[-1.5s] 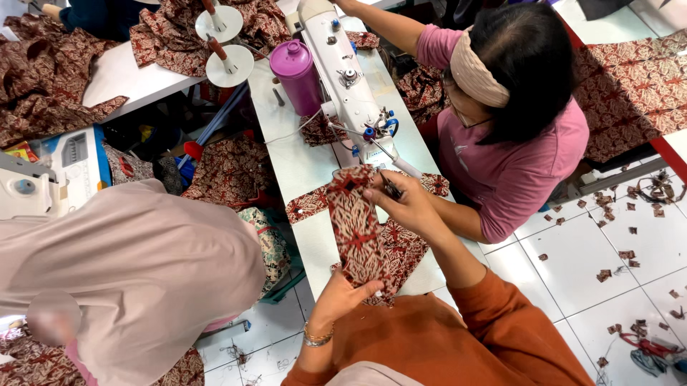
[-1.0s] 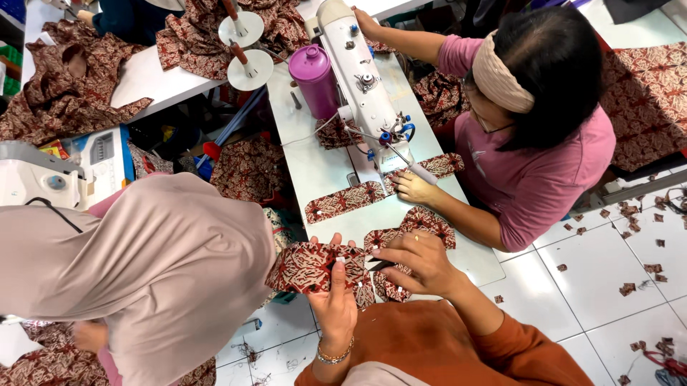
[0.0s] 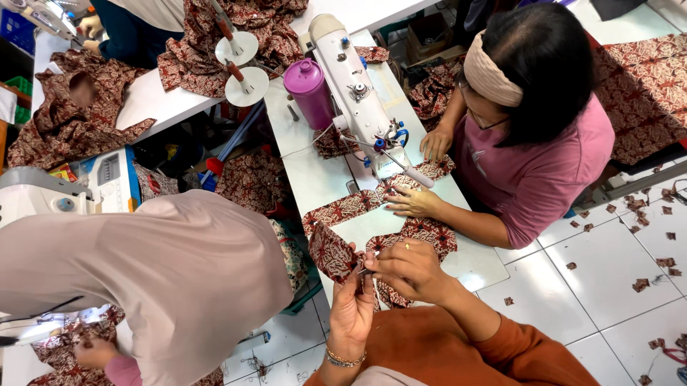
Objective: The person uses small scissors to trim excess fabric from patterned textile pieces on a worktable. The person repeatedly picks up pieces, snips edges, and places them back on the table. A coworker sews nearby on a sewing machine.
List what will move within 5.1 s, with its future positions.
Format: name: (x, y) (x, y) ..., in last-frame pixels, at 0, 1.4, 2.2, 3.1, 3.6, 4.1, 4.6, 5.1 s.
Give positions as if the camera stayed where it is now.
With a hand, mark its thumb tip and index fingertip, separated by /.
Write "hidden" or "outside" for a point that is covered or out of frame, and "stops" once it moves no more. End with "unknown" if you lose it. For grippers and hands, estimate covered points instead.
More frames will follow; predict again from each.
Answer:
small black thread scissors: (368, 272) (440, 255) (362, 293) (373, 248) (372, 254) (383, 267) (402, 260) (395, 212)
red batik fabric cuff piece: (334, 254) (358, 284) (346, 261) (369, 283) (367, 288) (359, 280) (350, 273) (374, 252)
left hand: (355, 270)/(352, 250) (353, 268)/(347, 278) (332, 233)/(324, 245) (363, 264)/(367, 266) (364, 273)/(366, 268) (348, 282)/(362, 268) (321, 267)/(314, 254) (381, 269)/(375, 251)
right hand: (374, 277)/(370, 262) (426, 253)/(424, 247) (364, 301)/(366, 293) (379, 259)/(372, 236) (385, 261)/(378, 245) (392, 274)/(384, 258) (382, 272)/(377, 260) (376, 232)/(368, 219)

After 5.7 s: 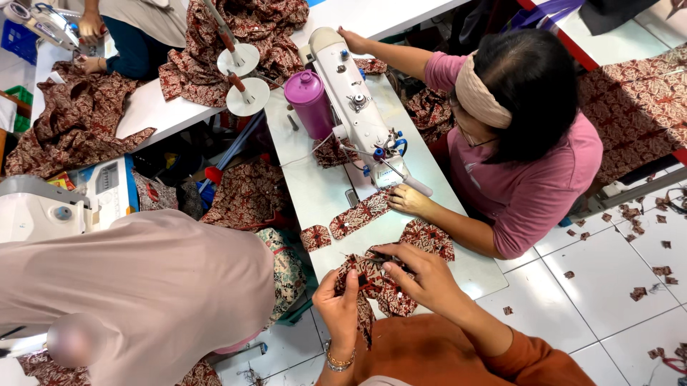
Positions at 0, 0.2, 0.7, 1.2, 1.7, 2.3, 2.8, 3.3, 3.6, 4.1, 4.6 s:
small black thread scissors: (381, 256) (380, 263) (380, 265) (381, 270) (383, 275) (379, 281) (379, 282) (388, 280) (388, 279) (410, 246) (400, 268)
red batik fabric cuff piece: (361, 285) (364, 289) (365, 290) (369, 299) (370, 316) (370, 321) (373, 325) (378, 328) (378, 327) (365, 308) (363, 310)
left hand: (354, 270)/(353, 272) (359, 275)/(357, 275) (360, 277)/(356, 278) (355, 279)/(359, 279) (354, 281)/(358, 276) (360, 285)/(363, 281) (365, 285)/(373, 285) (365, 282)/(381, 281) (367, 279)/(380, 280) (357, 266)/(355, 264) (362, 305)/(349, 296)
right hand: (386, 267)/(379, 250) (384, 273)/(378, 257) (385, 274)/(380, 258) (385, 278)/(382, 260) (390, 285)/(380, 263) (390, 286)/(380, 274) (387, 288)/(381, 278) (388, 288)/(384, 278) (391, 292)/(387, 278) (397, 254)/(396, 250) (414, 261)/(408, 239)

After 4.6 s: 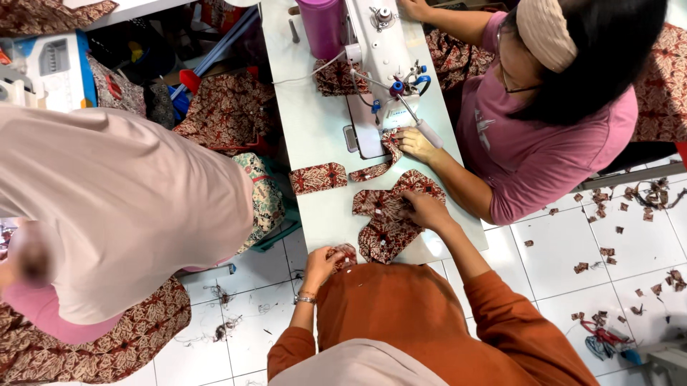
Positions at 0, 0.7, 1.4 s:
small black thread scissors: (391, 221) (371, 244) (379, 211)
red batik fabric cuff piece: (319, 178) (331, 193) (306, 190)
left hand: (342, 251)/(329, 241) (315, 174)/(311, 174) (263, 203)/(292, 190)
right hand: (402, 216)/(400, 193) (377, 252)/(371, 240) (361, 220)/(362, 215)

